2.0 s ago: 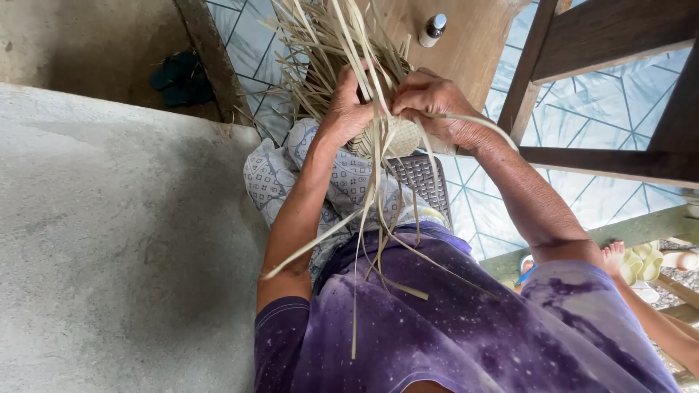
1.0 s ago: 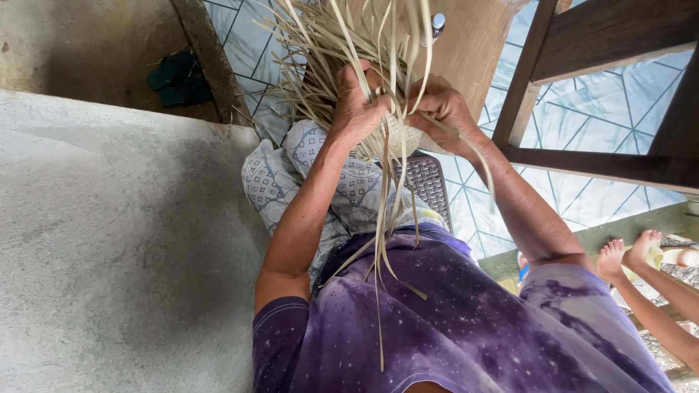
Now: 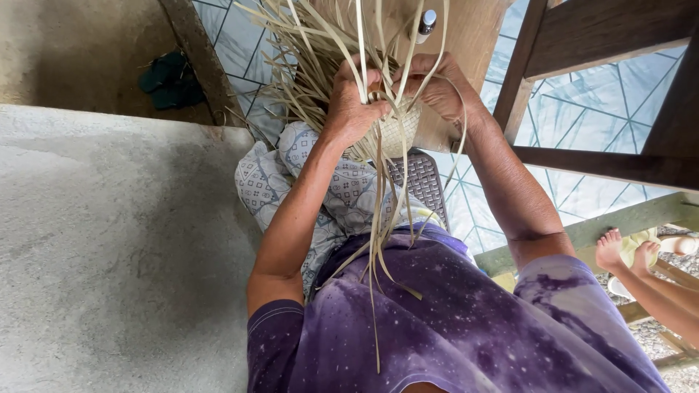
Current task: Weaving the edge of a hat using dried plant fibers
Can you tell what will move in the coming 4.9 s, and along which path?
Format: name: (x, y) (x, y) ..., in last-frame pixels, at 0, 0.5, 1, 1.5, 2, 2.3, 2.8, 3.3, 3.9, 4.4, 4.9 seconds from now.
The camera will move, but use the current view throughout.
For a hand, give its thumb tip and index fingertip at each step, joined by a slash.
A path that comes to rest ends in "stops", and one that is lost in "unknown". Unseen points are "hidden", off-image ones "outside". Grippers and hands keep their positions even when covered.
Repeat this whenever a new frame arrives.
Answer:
left hand: (392, 107)/(388, 83) (386, 105)/(384, 78) (402, 102)/(375, 77) (389, 69)/(383, 76) (300, 18)/(310, 23) (312, 11)/outside (407, 120)/(399, 95) (403, 121)/(398, 98) (412, 126)/(404, 94) stops
right hand: (389, 91)/(389, 78) (385, 89)/(386, 93) (410, 100)/(406, 106) (412, 86)/(417, 90) (381, 158)/(375, 150) (414, 161)/(397, 171) (405, 101)/(394, 84) (405, 98)/(398, 93) (376, 91)/(378, 88) (377, 59)/(385, 67) unknown

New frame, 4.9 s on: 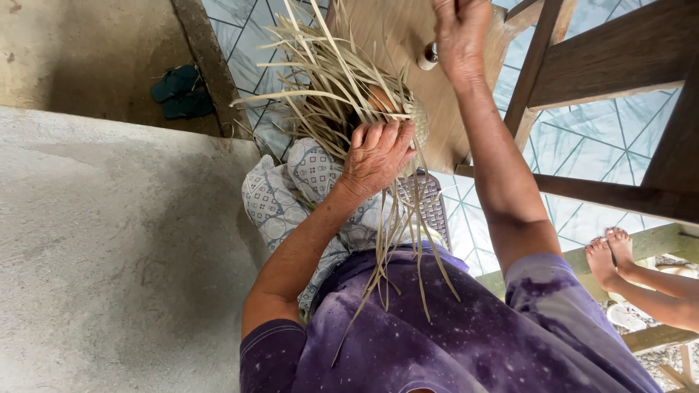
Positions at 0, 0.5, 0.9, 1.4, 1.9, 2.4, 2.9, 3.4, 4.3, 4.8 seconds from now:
left hand: (419, 149)/(410, 120) (415, 152)/(410, 122) (388, 71)/(369, 95) (394, 87)/(380, 96) (409, 123)/(389, 118) (374, 133)/(355, 136) (361, 142)/(356, 142) (367, 139)/(354, 139) (363, 144)/(355, 146) (361, 144)/(356, 146)

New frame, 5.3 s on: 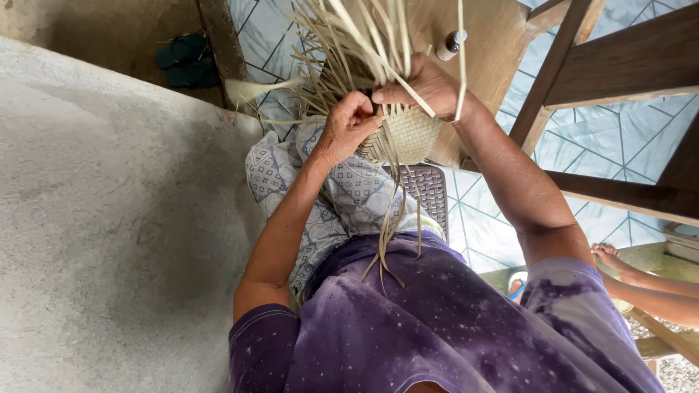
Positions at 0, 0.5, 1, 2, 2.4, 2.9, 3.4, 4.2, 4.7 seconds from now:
left hand: (379, 120)/(368, 117) (380, 119)/(368, 119) (389, 121)/(366, 117) (393, 119)/(379, 73) (400, 112)/(383, 87) (401, 108)/(379, 85) (403, 112)/(383, 69) (417, 106)/(418, 80) (422, 97)/(413, 86)
right hand: (374, 102)/(376, 96) (378, 105)/(383, 98) (379, 98)/(382, 93) (391, 100)/(385, 89) (408, 109)/(409, 107) (410, 122)/(404, 116) (434, 96)/(438, 74) (408, 107)/(407, 90) (419, 93)/(421, 94)

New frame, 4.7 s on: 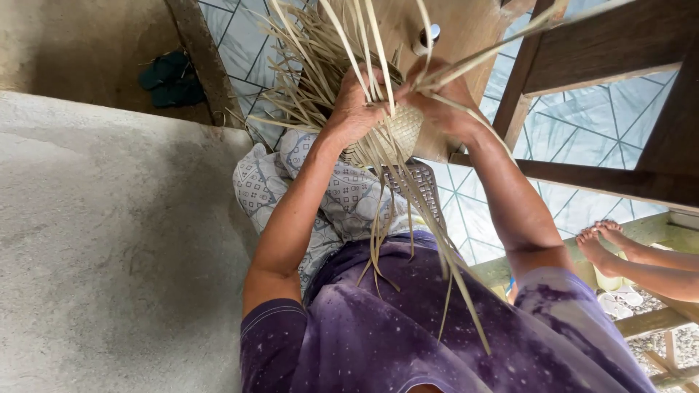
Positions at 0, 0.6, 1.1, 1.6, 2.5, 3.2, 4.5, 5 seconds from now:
left hand: (400, 97)/(389, 87) (408, 101)/(382, 78) (404, 99)/(384, 80) (376, 66)/(379, 67) (414, 130)/(404, 100) (413, 129)/(401, 105) (363, 112)/(347, 120) (361, 123)/(354, 121)
right hand: (396, 95)/(398, 95) (408, 111)/(400, 107) (392, 83)/(393, 85) (384, 128)/(377, 138) (427, 121)/(412, 113) (409, 100)/(412, 99) (389, 126)/(411, 85) (388, 125)/(389, 100)

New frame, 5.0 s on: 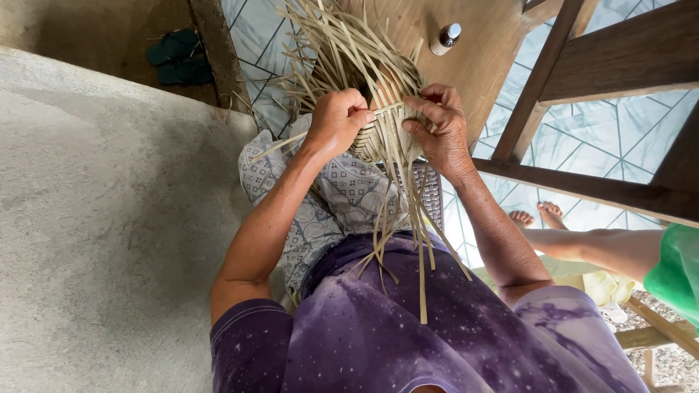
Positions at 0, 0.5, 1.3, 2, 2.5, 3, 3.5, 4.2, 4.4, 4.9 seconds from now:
left hand: (374, 118)/(367, 116) (371, 115)/(365, 115) (374, 113)/(369, 113) (369, 117)/(368, 75) (367, 118)/(358, 107) (382, 116)/(363, 106) (387, 116)/(367, 97) (386, 107)/(375, 79) (394, 105)/(374, 81) (396, 105)/(365, 75)
right hand: (401, 123)/(405, 97) (422, 120)/(422, 92) (413, 131)/(424, 83) (379, 121)/(374, 103) (375, 115)/(376, 104) (386, 85)/(386, 86) (381, 90)/(378, 97) (389, 121)/(395, 118) (401, 89)/(398, 98) (395, 121)/(394, 120)

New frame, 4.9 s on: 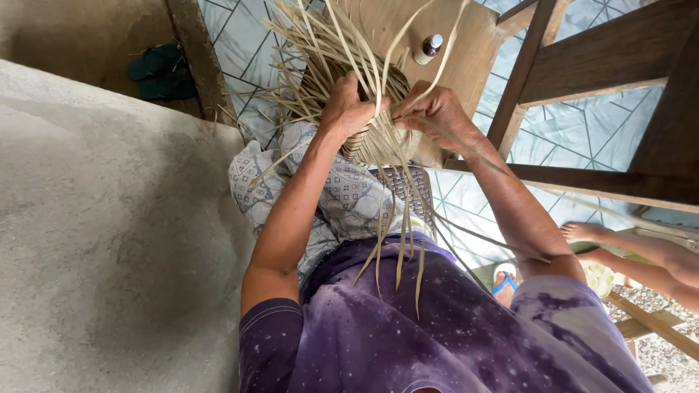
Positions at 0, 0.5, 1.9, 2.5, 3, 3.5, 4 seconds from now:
partly woven straw hat: (366, 112) (369, 112) (372, 112) (373, 113) (373, 113) (367, 111) (383, 113)
left hand: (392, 107)/(359, 79) (398, 114)/(364, 79) (403, 110)/(394, 82) (405, 94)/(393, 77) (407, 79)/(404, 85) (361, 44)/(364, 47) (380, 61)/(369, 37)
right hand: (393, 121)/(392, 120) (406, 83)/(403, 75) (414, 66)/(411, 73) (412, 89)/(410, 92) (411, 106)/(405, 90) (380, 136)/(373, 135) (421, 176)/(400, 178)

